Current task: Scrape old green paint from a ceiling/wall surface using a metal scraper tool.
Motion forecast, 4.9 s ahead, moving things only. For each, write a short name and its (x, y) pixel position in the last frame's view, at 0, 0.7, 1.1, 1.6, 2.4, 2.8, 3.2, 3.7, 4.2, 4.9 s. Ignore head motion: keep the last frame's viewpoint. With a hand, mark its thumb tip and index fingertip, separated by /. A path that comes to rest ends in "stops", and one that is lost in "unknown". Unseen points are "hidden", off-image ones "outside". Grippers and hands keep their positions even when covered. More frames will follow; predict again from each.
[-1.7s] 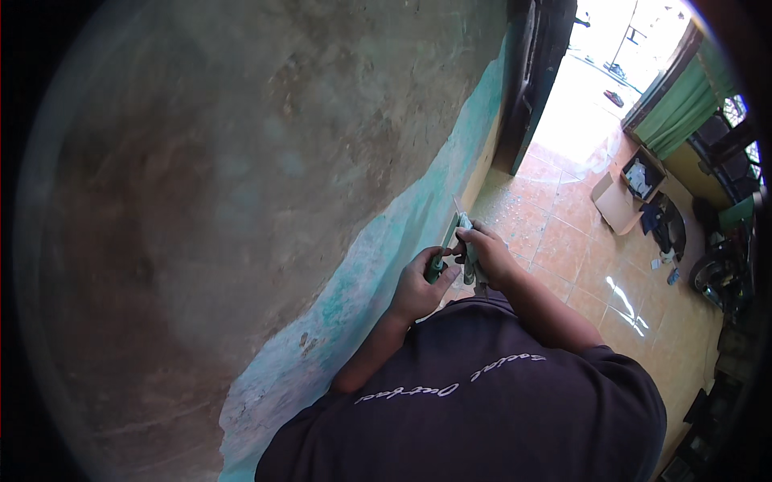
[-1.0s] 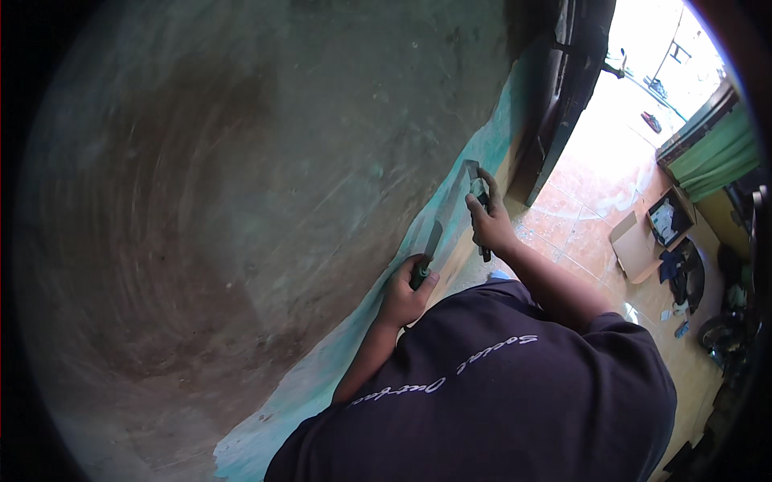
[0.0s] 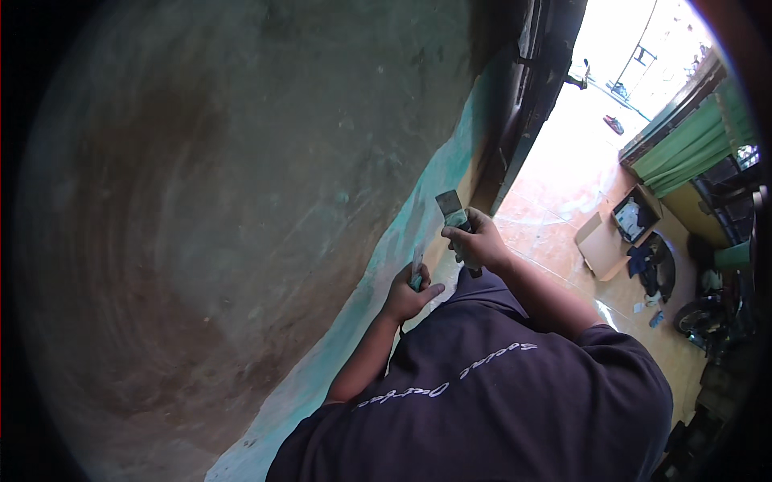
metal scraper with black-taped handle: (458, 227) (458, 215) (456, 209) (457, 217) (456, 219) (451, 218) (453, 215) (451, 211) (447, 207) (454, 215)
green-handled putty knife: (417, 272) (436, 241) (448, 245) (460, 249) (462, 251) (460, 247) (463, 243) (459, 240) (456, 235) (463, 242)
left hand: (440, 287)/(428, 279) (446, 236)/(452, 239) (452, 234)/(459, 235) (458, 242)/(464, 242) (465, 239)/(463, 234) (459, 233)/(459, 227) (456, 230)/(462, 223) (453, 227)/(461, 221) (450, 224)/(459, 218) (453, 229)/(464, 222)

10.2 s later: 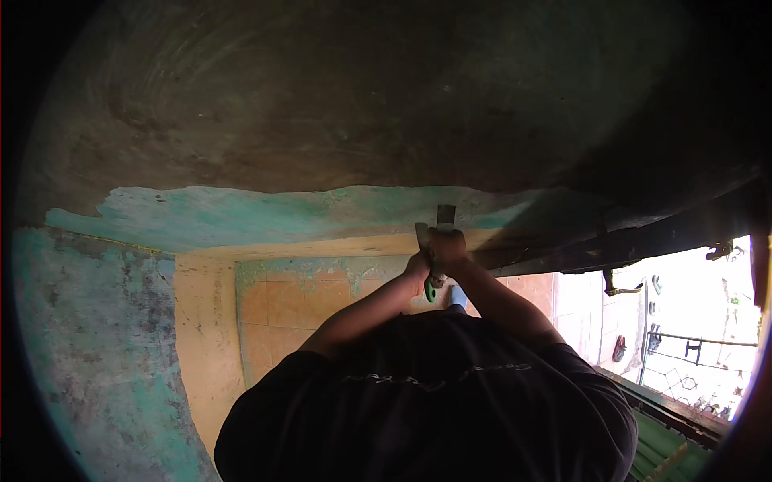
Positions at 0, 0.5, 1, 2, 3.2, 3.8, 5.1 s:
metal scraper with black-taped handle: (444, 235) (442, 236) (441, 226) (414, 247) (438, 242) (448, 228) (449, 235)
green-handled putty knife: (426, 257) (424, 258) (423, 248) (386, 265) (415, 255) (432, 244) (436, 244)
left hand: (432, 245)/(442, 254) (428, 245)/(439, 256) (428, 242)/(440, 253) (404, 265)/(409, 266) (429, 266)/(417, 266) (442, 256)/(431, 252) (444, 260)/(432, 252)
right hand: (429, 245)/(431, 238) (427, 247)/(429, 243) (425, 239)/(429, 239) (406, 249)/(410, 246) (435, 232)/(430, 238) (444, 220)/(442, 231) (452, 217)/(441, 234)

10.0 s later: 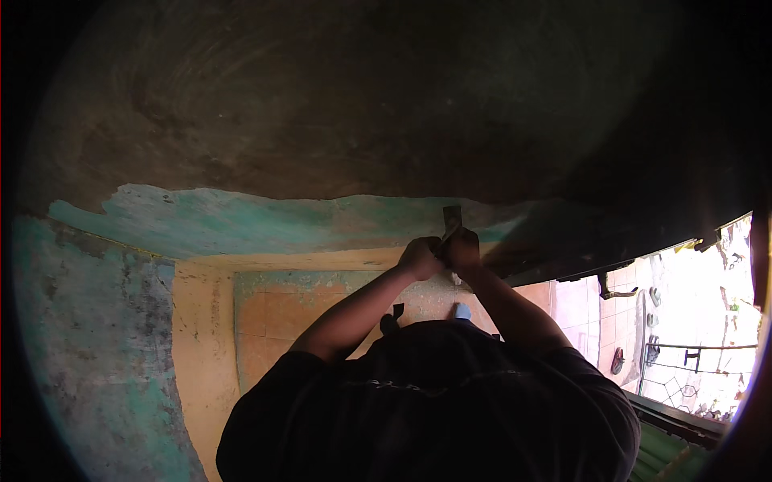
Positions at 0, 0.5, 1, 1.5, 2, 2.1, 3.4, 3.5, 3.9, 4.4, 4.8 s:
metal scraper with black-taped handle: (455, 237) (456, 239) (439, 261) (400, 264) (362, 261) (358, 258) (338, 261) (339, 261) (339, 262) (333, 257) (325, 256)
green-handled putty knife: (440, 247) (441, 249) (422, 276) (378, 278) (334, 282) (331, 281) (328, 295) (324, 295) (332, 292) (322, 290) (313, 287)
left hand: (449, 266)/(440, 258) (448, 267)/(439, 260) (434, 289)/(422, 286) (396, 289)/(385, 292) (356, 285)/(345, 293) (352, 282)/(342, 292) (351, 282)/(342, 299) (348, 280)/(340, 297) (355, 282)/(345, 295) (346, 282)/(333, 294) (339, 281)/(325, 290)
right hand: (446, 237)/(450, 235) (444, 232)/(450, 238) (443, 247)/(432, 258) (404, 255)/(393, 256) (355, 245)/(352, 253) (348, 244)/(348, 252) (325, 237)/(324, 255) (327, 238)/(324, 257) (328, 238)/(331, 258) (324, 239)/(323, 257) (316, 238)/(318, 255)

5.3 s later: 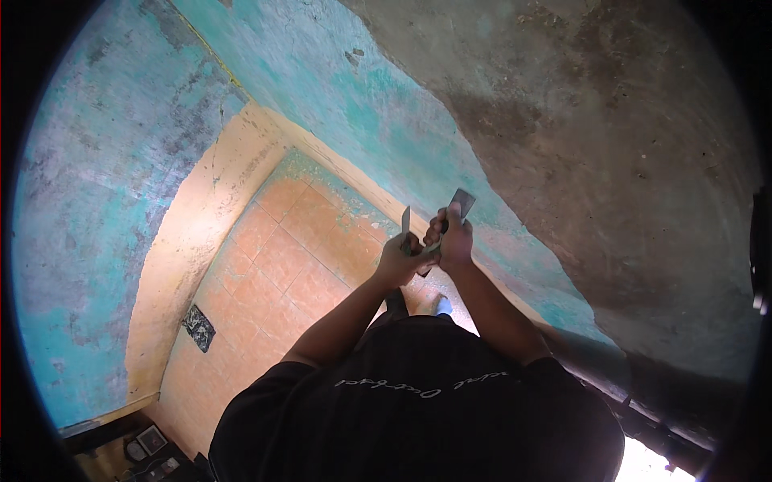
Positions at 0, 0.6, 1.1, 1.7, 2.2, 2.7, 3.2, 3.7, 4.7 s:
metal scraper with black-taped handle: (448, 225) (444, 222) (441, 226) (431, 220) (429, 237) (438, 225) (440, 222) (435, 232) (441, 231)
green-handled putty knife: (405, 239) (404, 232) (401, 236) (393, 222) (399, 233) (411, 226) (410, 222) (409, 232) (414, 232)
left hand: (436, 258)/(415, 251) (432, 252)/(410, 243) (430, 255)/(409, 247) (413, 246)/(395, 234) (406, 259)/(396, 243) (417, 248)/(407, 236) (419, 246)/(408, 233) (418, 253)/(409, 243) (423, 257)/(415, 247)
right hand: (455, 203)/(442, 219) (450, 210)/(435, 209) (449, 237)/(431, 218) (436, 224)/(423, 210) (445, 225)/(425, 227) (455, 213)/(435, 220) (455, 210)/(435, 219) (453, 219)/(432, 226) (454, 218)/(437, 227)

